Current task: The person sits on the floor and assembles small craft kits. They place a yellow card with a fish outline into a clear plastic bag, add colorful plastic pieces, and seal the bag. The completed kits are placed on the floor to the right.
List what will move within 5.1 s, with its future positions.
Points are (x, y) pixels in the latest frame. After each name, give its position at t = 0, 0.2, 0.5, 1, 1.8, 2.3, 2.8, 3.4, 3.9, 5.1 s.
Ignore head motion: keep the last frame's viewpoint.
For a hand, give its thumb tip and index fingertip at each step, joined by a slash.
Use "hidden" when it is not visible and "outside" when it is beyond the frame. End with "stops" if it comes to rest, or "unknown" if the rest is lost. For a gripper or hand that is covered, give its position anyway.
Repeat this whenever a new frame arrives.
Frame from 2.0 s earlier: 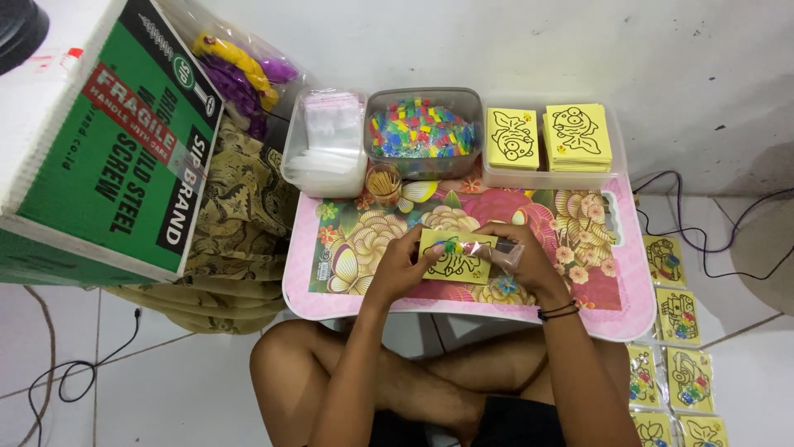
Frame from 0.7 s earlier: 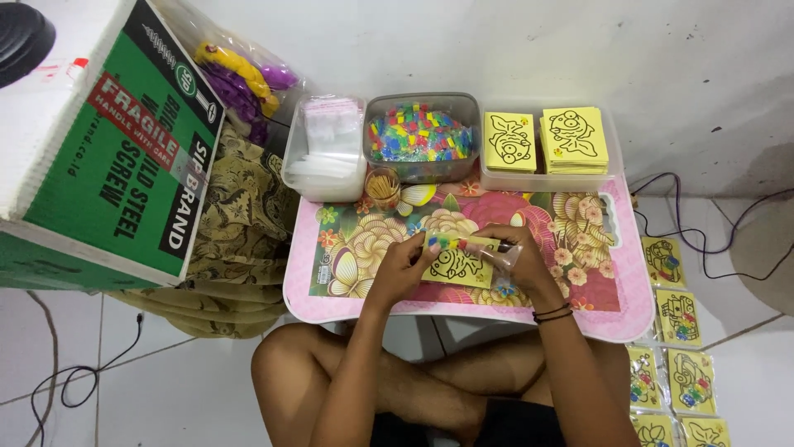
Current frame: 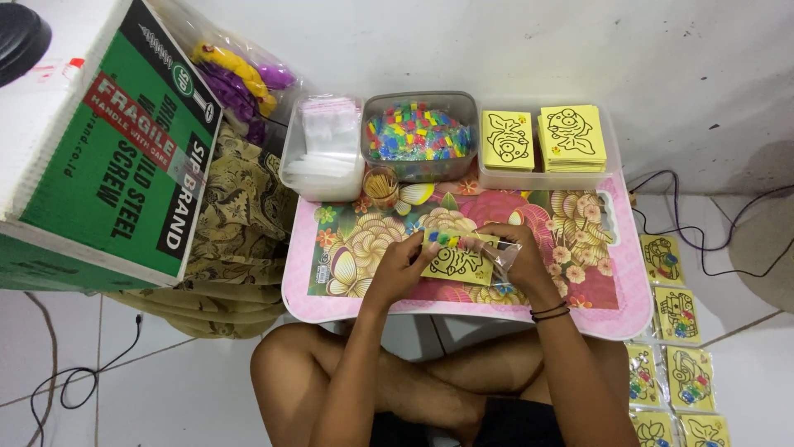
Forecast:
bagged yellow fish card with colorful pieces: (460, 258) (460, 258) (459, 255) (453, 245) (443, 238) (443, 246) (438, 249) (441, 246) stops
thin wooden stick: hidden hidden hidden hidden hidden hidden hidden (379, 190) (440, 181) (484, 240)
left hand: (438, 247)/(427, 263) (435, 246)/(433, 261) (433, 246)/(437, 256) (419, 239)/(429, 236) (413, 235)/(423, 230) (414, 237)/(423, 231) (414, 239)/(422, 243) (415, 239)/(424, 235) (414, 239)/(423, 234) (410, 235)/(421, 231)
right hand: (466, 249)/(468, 241) (463, 245)/(468, 241) (463, 239)/(471, 239) (493, 228)/(497, 239) (529, 198)/(518, 212) (397, 195)/(392, 186) (389, 202)/(388, 202) (385, 198)/(386, 199) (450, 179)/(451, 176) (475, 253)/(476, 242)

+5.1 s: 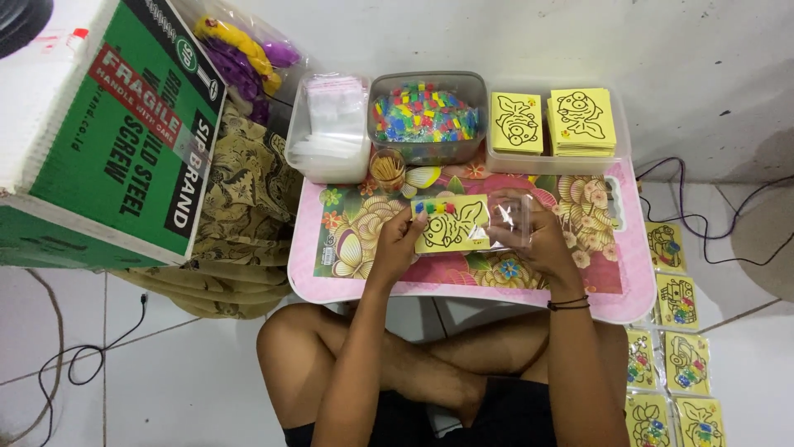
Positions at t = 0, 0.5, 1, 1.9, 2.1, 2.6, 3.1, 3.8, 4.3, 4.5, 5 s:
bagged yellow fish card with colorful pieces: (455, 223) (453, 227) (452, 227) (451, 223) (452, 223) (449, 219) (453, 225) (443, 208) (487, 236) (477, 255) (478, 252)
thin wooden stick: (496, 221) (475, 223) (467, 223) hidden hidden hidden hidden hidden hidden hidden hidden
left hand: (421, 216)/(432, 212) (422, 217)/(431, 219) (426, 220)/(432, 221) (426, 218)/(432, 217) (426, 217)/(433, 217) (423, 214)/(428, 210) (427, 220)/(435, 216) (418, 208)/(426, 201) (431, 214)/(439, 207) (444, 226)/(438, 204) (444, 226)/(450, 212)
right hand: (487, 235)/(489, 224) (474, 236)/(474, 226) (471, 234)/(471, 225) (531, 206)/(467, 220) (525, 222)/(463, 225) (479, 228)/(497, 196) (489, 211)/(530, 165) (479, 230)/(542, 196) (512, 219)/(528, 186) (492, 238)/(499, 201) (498, 234)/(499, 215)

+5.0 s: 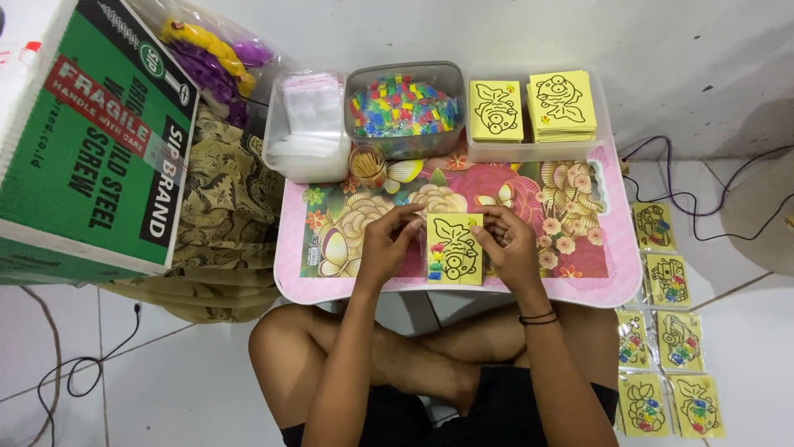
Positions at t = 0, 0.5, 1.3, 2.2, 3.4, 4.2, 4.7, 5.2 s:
bagged yellow fish card with colorful pieces: (454, 248) (458, 242) (456, 243) (454, 235) (454, 235) (453, 235) (476, 224) (653, 217)
left hand: (419, 224)/(424, 209) (429, 231)/(423, 197) (434, 235)/(431, 226) (425, 229)/(419, 206) (423, 227)/(419, 201) (429, 232)/(434, 219) (426, 229)/(431, 211) (426, 222)/(433, 217)
right hand: (474, 229)/(475, 209) (481, 219)/(481, 213) (486, 216)/(486, 212) (482, 218)/(491, 203) (479, 218)/(487, 204) (481, 222)/(475, 214) (497, 216)/(501, 200) (688, 212)/(697, 195)

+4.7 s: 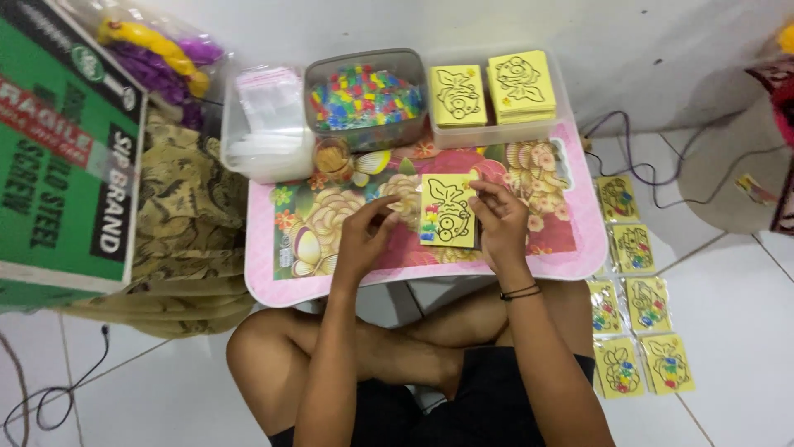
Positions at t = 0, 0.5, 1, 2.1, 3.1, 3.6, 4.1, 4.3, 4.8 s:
bagged yellow fish card with colorful pieces: (448, 210) (617, 188) (667, 191) (570, 190) hidden hidden hidden hidden hidden
left hand: (398, 219)/(401, 200) (397, 211)/(404, 207) (388, 214)/(390, 207) (373, 221)/(374, 219) (395, 216)/(398, 211) (391, 215)/(395, 208) (393, 221)/(394, 217) stops
right hand: (467, 200)/(470, 183) (649, 181)/(657, 163) (692, 186)/(696, 170) (564, 202)/(567, 192) (587, 107)/(581, 94) (324, 133)/(319, 121) (286, 141)/(269, 129) (272, 139)/(258, 127) (274, 143)/(270, 140)

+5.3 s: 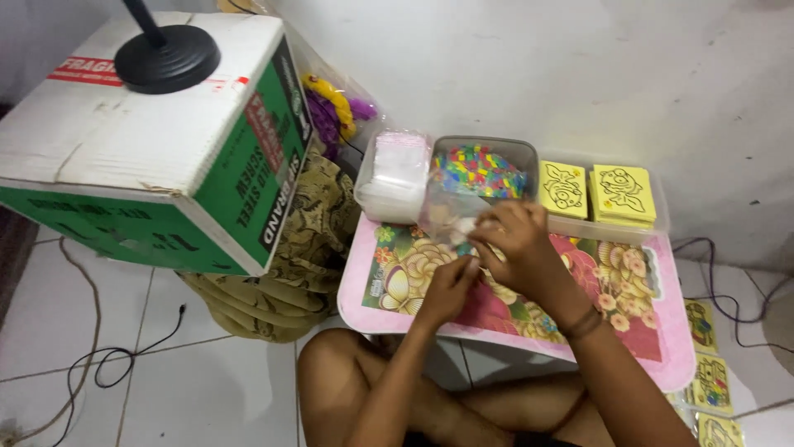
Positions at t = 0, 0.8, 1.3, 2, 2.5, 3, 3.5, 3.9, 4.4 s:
clear plastic bag: (452, 217) (500, 279) (508, 273) (505, 290) (506, 291) (506, 288) (501, 287) stops
left hand: (475, 266)/(485, 274) (489, 274)/(484, 269) (491, 274)/(492, 271) (495, 281)/(489, 266) (494, 274)/(490, 272) (498, 279)/(499, 267) (500, 280)/(494, 275) (500, 274)/(495, 273) (496, 272)/(494, 270)
right hand: (471, 241)/(474, 241) (524, 279)/(533, 245) (533, 277)/(548, 248) (537, 276)/(537, 268) (547, 278)/(540, 283) (550, 269)/(527, 282) (622, 209)/(621, 218) (616, 212)/(611, 188) (636, 196)/(623, 196)

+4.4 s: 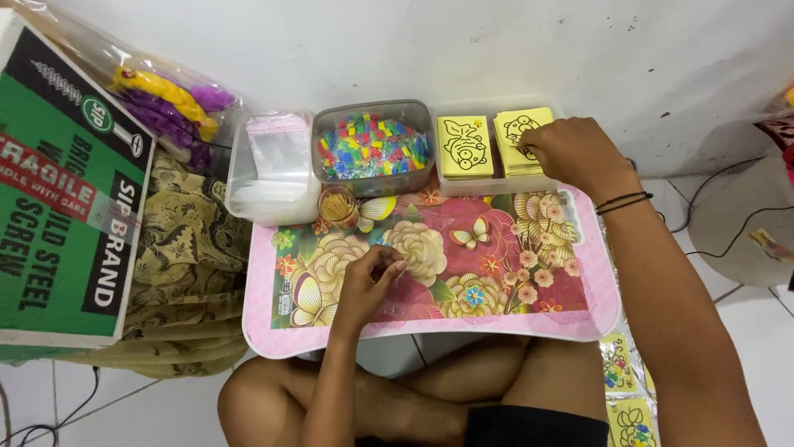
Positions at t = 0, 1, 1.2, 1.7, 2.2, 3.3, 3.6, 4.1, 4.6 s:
clear plastic bag: (411, 281) (402, 290) (407, 294) (412, 294) (413, 293) (408, 295) (425, 264) (426, 246) (416, 249)
yellow fish outline card: (526, 137) (489, 204) (471, 216) (471, 228) (460, 239) (419, 279) (431, 249) (421, 245) (405, 251)
left hand: (403, 265)/(403, 261) (408, 278)/(397, 268) (411, 284)/(402, 272) (413, 286)/(407, 273) (412, 280)/(409, 275) (405, 272)/(403, 277) (379, 253)/(396, 253) (393, 261)/(393, 261) (381, 254)/(390, 254)
right hand: (537, 145)/(527, 147) (513, 228)/(513, 210) (499, 233)/(516, 207) (502, 238)/(513, 212) (492, 239)/(495, 216) (442, 279)/(442, 253) (467, 247)/(469, 226) (458, 250)/(463, 231) (453, 256)/(446, 246)

